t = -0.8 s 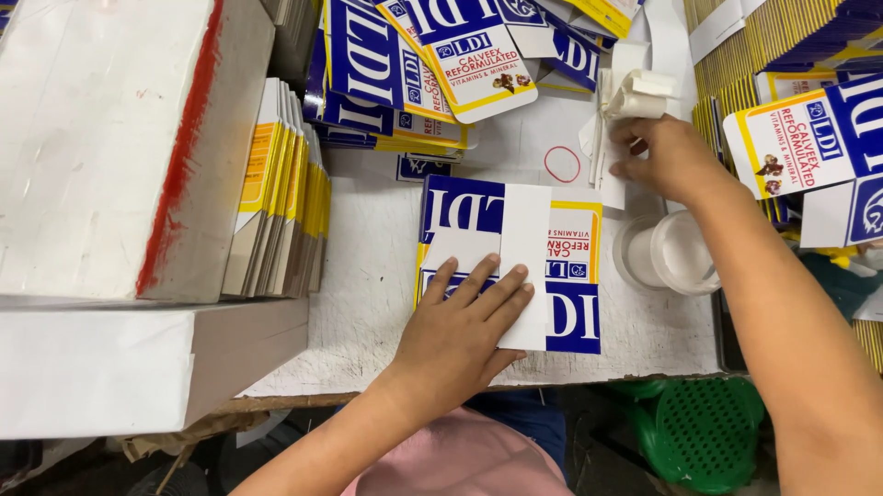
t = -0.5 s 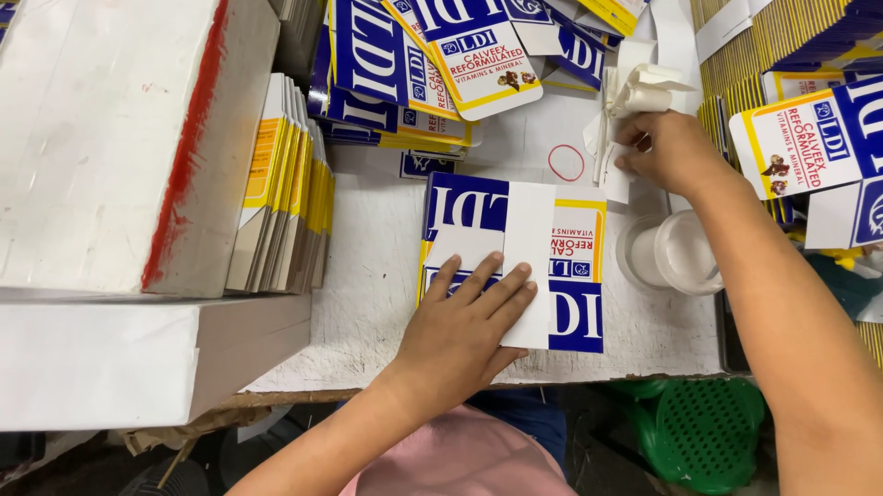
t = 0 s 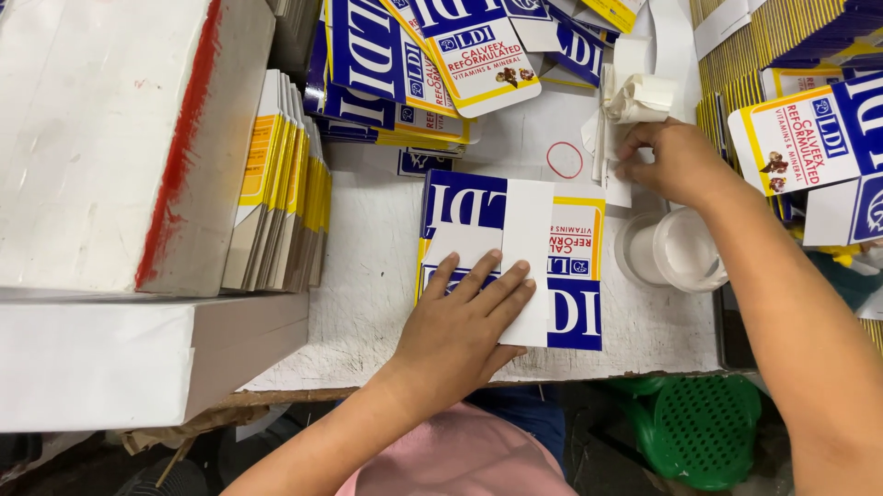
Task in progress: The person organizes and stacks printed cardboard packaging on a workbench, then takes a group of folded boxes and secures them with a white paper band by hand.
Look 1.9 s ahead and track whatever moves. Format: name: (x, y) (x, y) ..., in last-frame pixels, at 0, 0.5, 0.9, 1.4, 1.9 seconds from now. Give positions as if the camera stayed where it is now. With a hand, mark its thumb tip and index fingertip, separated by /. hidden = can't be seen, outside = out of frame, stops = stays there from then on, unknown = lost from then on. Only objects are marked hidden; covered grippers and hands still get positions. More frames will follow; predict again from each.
short white paper strip: (618, 172) (623, 255) (628, 345) (527, 329) (523, 323)
left hand: (520, 354)/(529, 286) (518, 350)/(527, 282) (518, 347)/(524, 288) (505, 343)/(525, 278) (495, 334)/(523, 303)

